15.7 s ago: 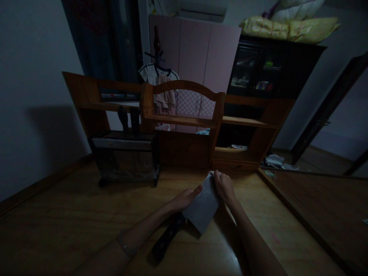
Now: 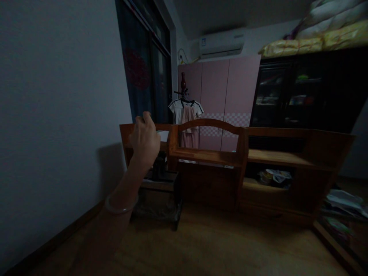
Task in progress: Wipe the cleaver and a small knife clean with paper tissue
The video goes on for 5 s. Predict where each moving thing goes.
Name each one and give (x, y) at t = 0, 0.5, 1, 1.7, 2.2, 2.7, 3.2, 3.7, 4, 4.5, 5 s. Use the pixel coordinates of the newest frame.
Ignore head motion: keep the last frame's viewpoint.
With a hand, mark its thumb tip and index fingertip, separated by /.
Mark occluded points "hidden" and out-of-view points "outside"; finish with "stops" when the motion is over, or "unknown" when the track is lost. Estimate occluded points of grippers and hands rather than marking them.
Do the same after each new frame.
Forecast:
white paper tissue: hidden hidden (265, 256) outside outside (252, 257) (243, 246) (240, 238) (241, 241) (240, 237) (240, 241)
honing steel with black handle: hidden (168, 74) (281, 211) outside outside (250, 234) (241, 227) (240, 227) (243, 231) (239, 226) (242, 233)
left hand: (153, 129)/(151, 117) (190, 61)/(163, 1) (228, 180)/(215, 172) outside/(224, 265) outside (230, 254)/(233, 260) (221, 242)/(227, 245) (226, 250)/(229, 253) (225, 251)/(229, 252) (222, 246)/(225, 251) (221, 249)/(224, 252)

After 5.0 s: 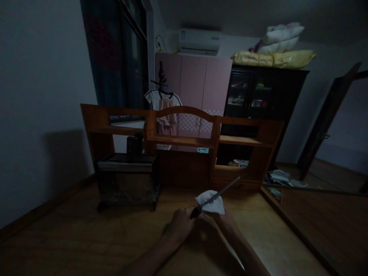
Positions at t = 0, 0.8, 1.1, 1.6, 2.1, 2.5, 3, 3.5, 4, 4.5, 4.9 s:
white paper tissue: (211, 202) (213, 201) (229, 193) (217, 192) (215, 196) (215, 196) (230, 190) (226, 192) (219, 195) stops
left hand: (196, 213)/(198, 216) (196, 215)/(199, 217) (198, 215)/(201, 217) (198, 215)/(200, 217) (197, 216)/(198, 216) (196, 215)/(197, 218) (201, 214)/(201, 212) (201, 212)/(200, 210) (201, 212)/(199, 207) (202, 210)/(200, 208) (201, 211)/(202, 210)
right hand: (207, 209)/(207, 202) (208, 206)/(209, 203) (225, 195)/(225, 192) (223, 195)/(220, 193) (209, 206)/(209, 204) (208, 206)/(208, 207) (224, 197)/(224, 199) (220, 199)/(221, 201) (212, 203)/(211, 205) stops

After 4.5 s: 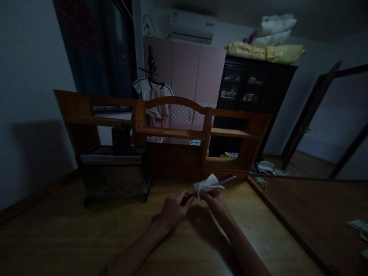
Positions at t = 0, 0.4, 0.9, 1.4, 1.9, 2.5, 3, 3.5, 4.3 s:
white paper tissue: (208, 185) (209, 185) (211, 185) (212, 184) (212, 184) (211, 183) (210, 184) (234, 176) (213, 179)
right hand: (202, 191)/(202, 195) (203, 191)/(203, 194) (205, 190)/(204, 196) (205, 189)/(205, 195) (205, 190)/(205, 194) (206, 189)/(206, 194) (205, 189)/(205, 193) (230, 178)/(228, 176) (208, 187)/(208, 189)

